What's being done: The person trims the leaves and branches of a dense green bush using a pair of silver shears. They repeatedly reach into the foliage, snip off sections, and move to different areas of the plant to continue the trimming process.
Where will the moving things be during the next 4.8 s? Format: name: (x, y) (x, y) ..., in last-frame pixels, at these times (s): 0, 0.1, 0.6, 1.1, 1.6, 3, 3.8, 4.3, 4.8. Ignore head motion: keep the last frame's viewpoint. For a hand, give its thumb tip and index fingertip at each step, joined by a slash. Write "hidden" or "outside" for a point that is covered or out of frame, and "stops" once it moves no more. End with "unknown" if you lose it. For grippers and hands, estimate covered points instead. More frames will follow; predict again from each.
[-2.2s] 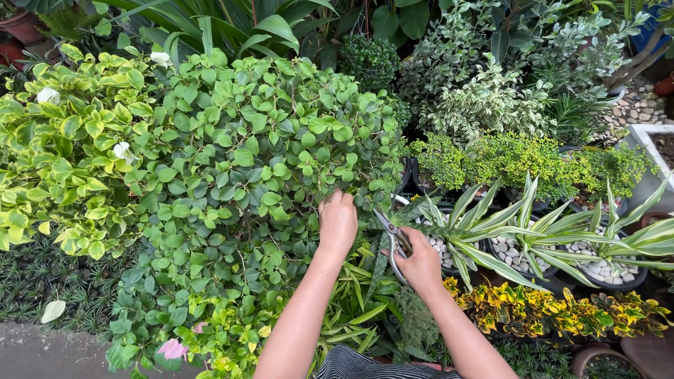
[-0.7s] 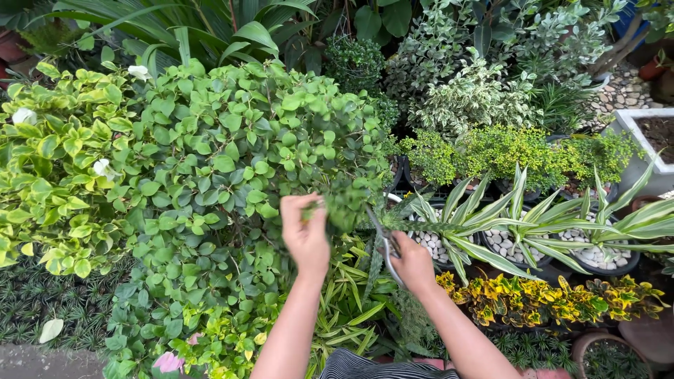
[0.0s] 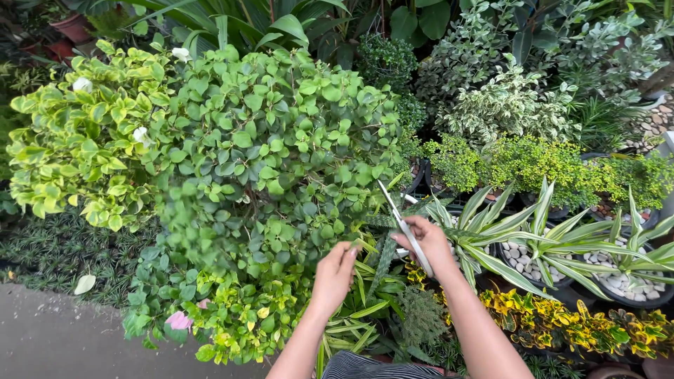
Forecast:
silver shears: (405, 228) (407, 237) (442, 251) (436, 258) (434, 266) (320, 173) (316, 173) (313, 163) (311, 157)
left hand: (350, 249)/(359, 260) (354, 250)/(361, 242) (271, 155)/(286, 137) (359, 214)/(365, 210) (278, 152)/(293, 147) (249, 172)/(279, 162) (249, 166)/(272, 157) stops
right hand: (392, 236)/(399, 222) (396, 249)/(401, 236) (433, 264)/(438, 252) (427, 269)/(430, 257) (425, 277)/(429, 268) (310, 172)/(312, 180) (321, 178)/(321, 164) (317, 162)/(324, 155) (318, 155)/(324, 149)

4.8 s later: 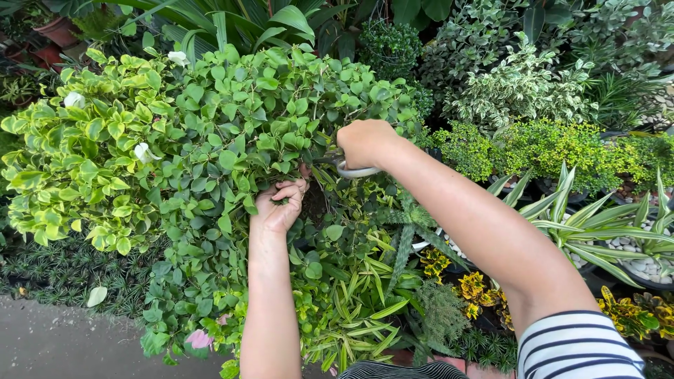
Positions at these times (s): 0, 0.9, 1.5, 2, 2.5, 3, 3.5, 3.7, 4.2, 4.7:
silver shears: (343, 164) (350, 177) (348, 196) (339, 192) (347, 199) (350, 198) (344, 200) (343, 197) (346, 204) (373, 215)
left hand: (279, 176)/(296, 164) (281, 176)/(298, 166) (285, 177)/(306, 167) (294, 176)/(312, 164) (295, 173)/(318, 163) (297, 171)/(320, 162) (296, 176)/(318, 165) (296, 179)/(314, 163) (294, 179)/(312, 165) (295, 174)/(318, 166)
right hand: (351, 162)/(356, 155) (350, 182)/(358, 179) (348, 206)/(360, 197) (351, 190)/(357, 180) (346, 209)/(361, 201) (347, 207)/(357, 197) (343, 202)/(351, 203) (340, 195)/(346, 206) (344, 206)/(350, 205) (372, 213)/(387, 204)

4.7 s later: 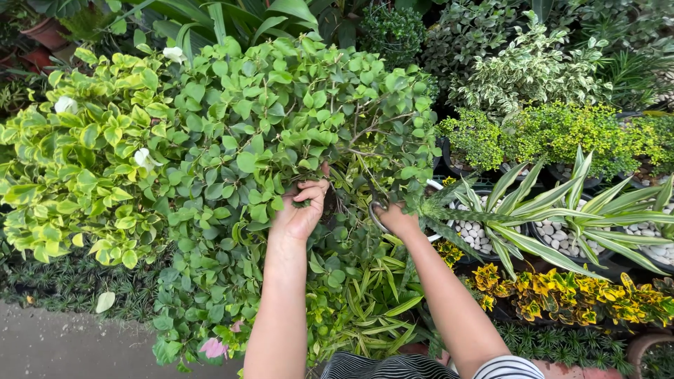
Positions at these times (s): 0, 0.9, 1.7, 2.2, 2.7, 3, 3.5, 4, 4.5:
silver shears: (376, 211) (393, 239) (400, 283) (387, 293) (377, 273) (369, 275) (389, 266) (378, 272) (377, 279)
left hand: (295, 173)/(318, 164) (300, 176)/(311, 171) (297, 258)/(298, 256) (297, 296)/(300, 288) (330, 260)/(329, 264) (326, 262)/(325, 263) (321, 269)/(321, 265) (315, 263)/(315, 262) (315, 254)/(311, 246)
right hand: (374, 209)/(389, 199) (381, 231)/(378, 221) (409, 296)/(402, 277) (392, 307)/(383, 284) (375, 283)/(372, 271) (368, 283)/(361, 274) (388, 278)/(381, 263) (375, 287)/(369, 269) (377, 288)/(374, 277)

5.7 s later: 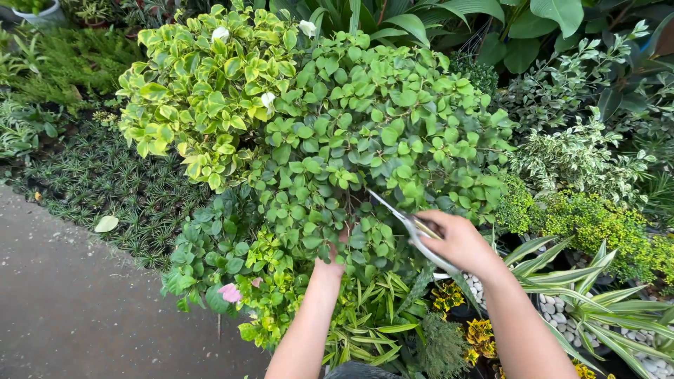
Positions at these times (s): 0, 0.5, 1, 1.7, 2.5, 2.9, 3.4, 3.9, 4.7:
silver shears: (412, 226) (460, 220) (452, 312) (463, 297) (515, 264) (533, 240) (550, 245) (547, 261) (535, 258)
left hand: (328, 205)/(348, 192) (306, 164)/(331, 145) (316, 140)/(343, 123) (291, 235)/(289, 225) (460, 176)/(450, 164) (513, 136)/(491, 135) (508, 220)/(503, 216) (461, 166)/(465, 140) (487, 203)/(493, 181)
right hand: (417, 242)/(416, 219) (460, 226)/(458, 204) (460, 322)/(444, 293) (471, 307)/(462, 281) (520, 282)/(516, 254) (534, 257)/(531, 234) (547, 256)/(544, 242) (545, 271)/(543, 257) (535, 266)/(530, 251)

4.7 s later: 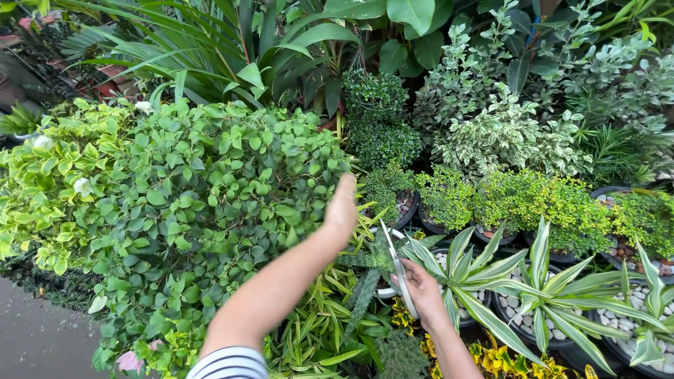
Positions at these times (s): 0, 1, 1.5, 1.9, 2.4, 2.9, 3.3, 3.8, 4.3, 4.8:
silver shears: (398, 267) (387, 293) (330, 222) (309, 199) (348, 203) (350, 207) (310, 208) (312, 213) (335, 201) (384, 277)
left hand: (342, 220)/(347, 196) (290, 150)/(277, 120) (293, 155)/(282, 125) (294, 156)/(279, 125) (297, 157)/(285, 127) (292, 160)/(279, 127) (285, 155)/(280, 129) (280, 152)/(273, 130) (316, 184)/(318, 177) (296, 193)/(304, 203)
right hand: (393, 277)/(398, 260) (385, 306)/(389, 288) (328, 232)/(336, 216) (306, 201)/(314, 189) (343, 199)/(348, 197) (339, 209)/(352, 203) (302, 208)/(304, 208) (304, 218)/(305, 214) (326, 204)/(326, 203) (378, 283)/(377, 283)

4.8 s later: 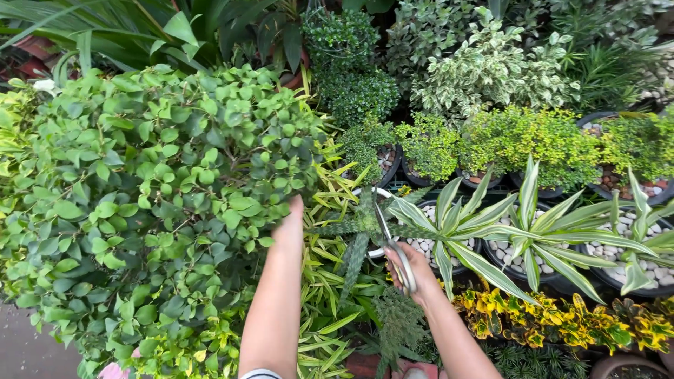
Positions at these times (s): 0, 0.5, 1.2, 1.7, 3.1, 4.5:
silver shears: (392, 243) (376, 256) (345, 222) (309, 180) (310, 172) (321, 168)
left hand: (286, 167)/(296, 177) (236, 167)/(245, 155) (242, 159)/(260, 136) (223, 152)/(230, 135) (232, 151)/(240, 137) (231, 152)/(238, 140)
right hand: (387, 251)/(384, 250) (372, 262)/(370, 260) (339, 230)/(339, 223) (297, 183)/(301, 183) (295, 168)/(302, 180) (309, 167)/(312, 179)

